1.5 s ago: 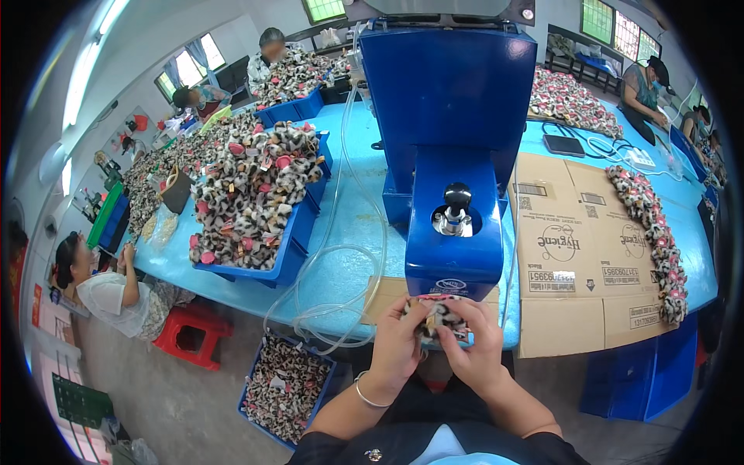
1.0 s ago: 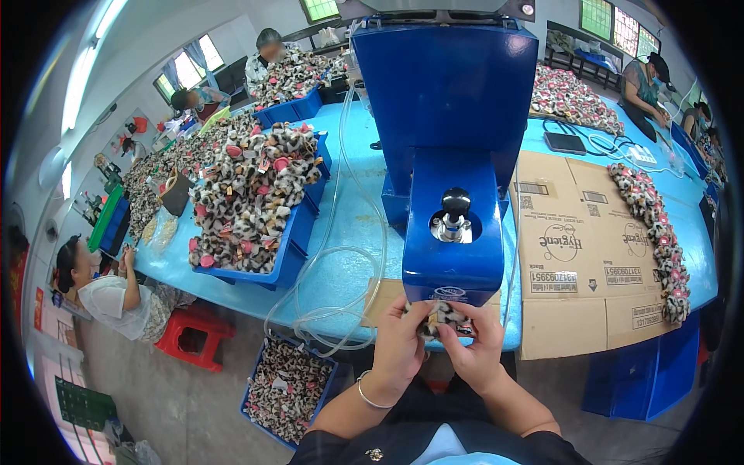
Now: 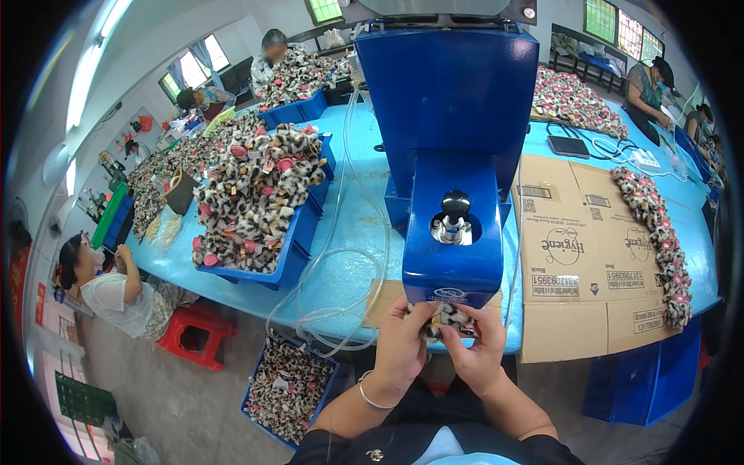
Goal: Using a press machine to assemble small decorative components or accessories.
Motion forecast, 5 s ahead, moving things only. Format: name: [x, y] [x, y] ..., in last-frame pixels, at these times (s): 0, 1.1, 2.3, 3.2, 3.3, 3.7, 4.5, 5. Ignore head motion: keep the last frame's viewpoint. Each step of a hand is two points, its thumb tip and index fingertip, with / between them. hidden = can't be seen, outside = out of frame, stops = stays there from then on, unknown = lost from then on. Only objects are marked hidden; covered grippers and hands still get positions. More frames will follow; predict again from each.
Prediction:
leopard-print plush piece with pink patch: [446, 321] [443, 319] [643, 240] [638, 222] [637, 221] hidden hidden hidden
leopard-print plush piece with pink patch: hidden hidden hidden hidden hidden hidden [373, 344] [433, 378]
left hand: [431, 302]/[433, 292] [429, 293]/[433, 283] [494, 342]/[501, 339] [452, 332]/[460, 327] [442, 332]/[452, 326] [275, 233]/[273, 232] [368, 334]/[377, 315] [449, 398]/[451, 339]
right hand: [440, 331]/[455, 306] [442, 322]/[455, 305] [646, 251]/[651, 239] [642, 232]/[645, 224] [644, 230]/[645, 224] [655, 246]/[660, 237] [488, 345]/[488, 327] [435, 389]/[436, 385]

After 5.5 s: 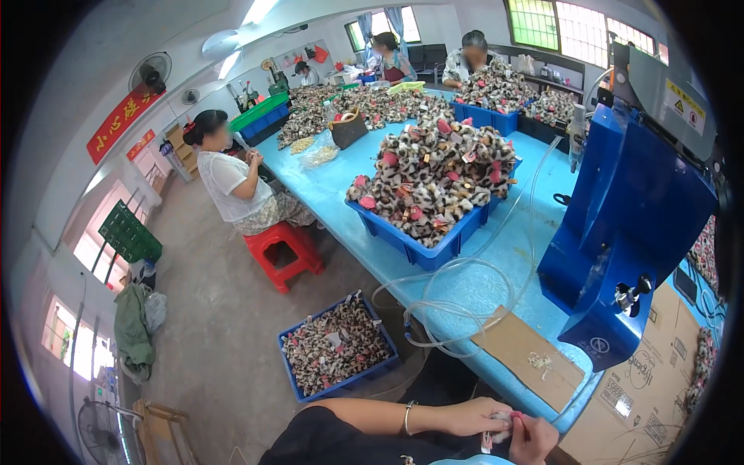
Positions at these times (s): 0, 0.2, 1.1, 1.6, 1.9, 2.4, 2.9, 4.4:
leopard-print plush piece with pink patch: [502, 428] [499, 430] [525, 390] [536, 383] [538, 381] [540, 378] [540, 382] [544, 375]
left hand: [507, 429]/[502, 435] [505, 423]/[498, 432] [527, 380]/[536, 380] [540, 360]/[545, 364] [544, 355]/[549, 358] unknown
right hand: [517, 420]/[519, 420] [507, 424]/[515, 432] [515, 408]/[532, 394] [528, 390]/[548, 376] [532, 388]/[551, 373] [533, 387]/[555, 371] [535, 388]/[556, 373] [536, 379]/[557, 365]

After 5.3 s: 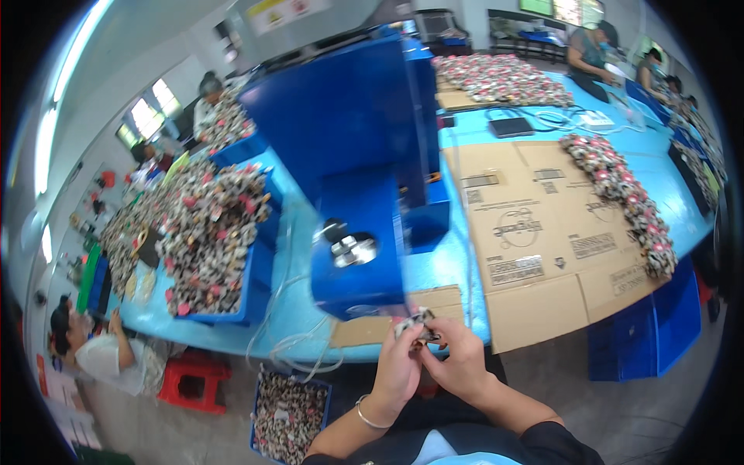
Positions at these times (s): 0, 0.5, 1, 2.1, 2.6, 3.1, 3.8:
leopard-print plush piece with pink patch: [418, 329] [598, 226] [617, 202] hidden hidden hidden hidden
leopard-print plush piece with pink patch: hidden hidden hidden hidden [352, 341] [391, 375] [409, 382]
left hand: [412, 327]/[416, 315] [474, 342]/[480, 320] [451, 338]/[459, 334] [208, 275]/[204, 267] [322, 344]/[324, 330] [396, 371]/[379, 333] [416, 374]/[420, 376]
right hand: [424, 344]/[431, 322] [603, 238]/[607, 228] [619, 208]/[624, 198] [536, 282]/[548, 257] [390, 368]/[395, 352] [408, 390]/[408, 384] [416, 367]/[431, 367]

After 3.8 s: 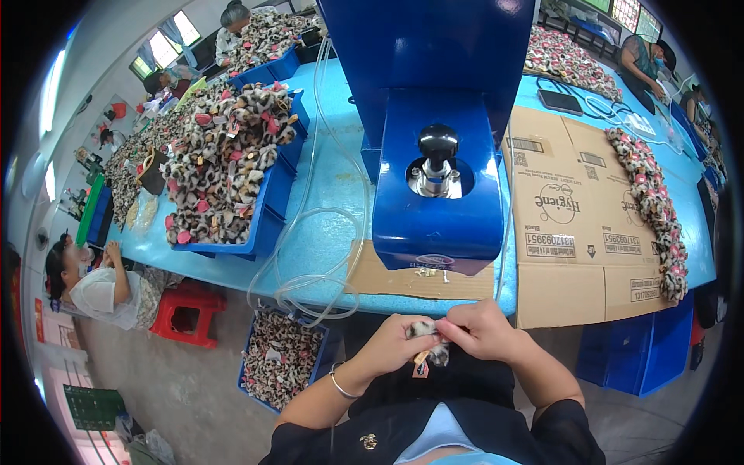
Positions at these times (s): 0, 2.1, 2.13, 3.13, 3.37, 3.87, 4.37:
leopard-print plush piece with pink patch: [429, 343] [423, 294] [422, 294] [426, 288] [422, 287] [414, 291] [483, 268]
left hand: [436, 336]/[440, 338] [415, 271]/[414, 257] [416, 271]/[414, 257] [419, 259]/[427, 257] [415, 256]/[421, 255] [402, 266]/[409, 255] [482, 287]/[491, 270]
right hand: [441, 329]/[455, 331] [428, 303]/[437, 276] [428, 303]/[437, 276] [430, 299]/[441, 273] [424, 294]/[435, 270] [418, 301]/[429, 274] [483, 307]/[498, 284]

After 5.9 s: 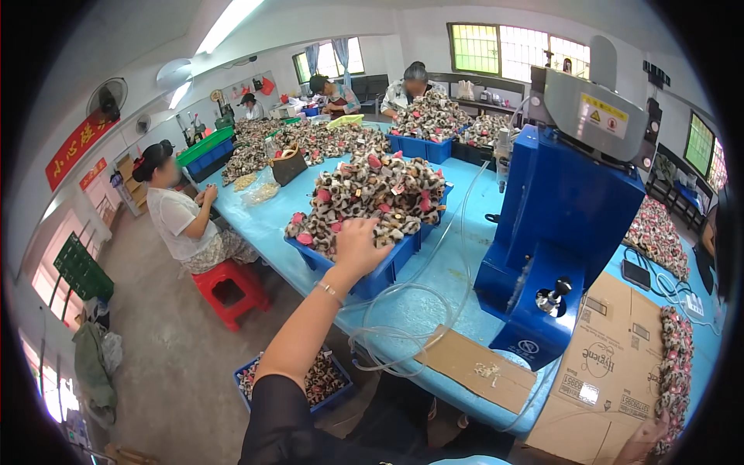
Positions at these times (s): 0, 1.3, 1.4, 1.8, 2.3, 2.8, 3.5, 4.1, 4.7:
leopard-print plush piece with pink patch: hidden [472, 415] [472, 416] [462, 416] [454, 432] [461, 415] [469, 399] [481, 382] [487, 378]
left hand: [386, 241]/[377, 225] [450, 421]/[451, 423] [449, 423]/[451, 425] [450, 398]/[463, 378] [456, 441]/[459, 440] [465, 409]/[471, 413] [470, 394]/[478, 393] [485, 372]/[492, 373] [493, 357]/[495, 363]
right hand: [651, 419]/[666, 410] [495, 399]/[483, 420] [493, 401]/[481, 420] [469, 424]/[479, 428] [471, 422]/[482, 433] [478, 401]/[475, 412] [474, 409]/[484, 389] [489, 396]/[495, 380] [501, 382]/[505, 371]

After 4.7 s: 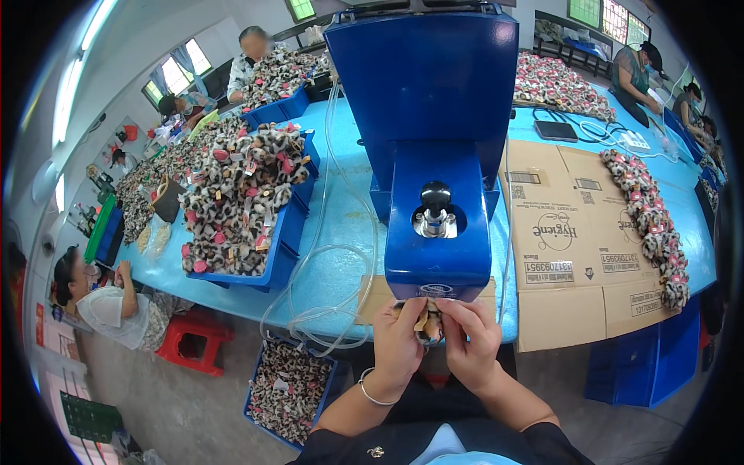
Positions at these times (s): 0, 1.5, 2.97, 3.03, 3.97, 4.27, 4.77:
leopard-print plush piece with pink patch: [428, 320] [436, 318] [641, 280] [656, 279] hidden hidden hidden
leopard-print plush piece with pink patch: hidden hidden hidden hidden hidden [251, 243] [398, 353]
left hand: [421, 295]/[427, 300] [431, 286]/[440, 291] [522, 350]/[528, 328] [517, 350]/[526, 331] [266, 248]/[255, 242] [260, 246]/[251, 244] [397, 364]/[399, 330]
right hand: [447, 313]/[443, 302] [454, 313]/[452, 302] [639, 290]/[643, 286] [655, 287]/[660, 284] unknown

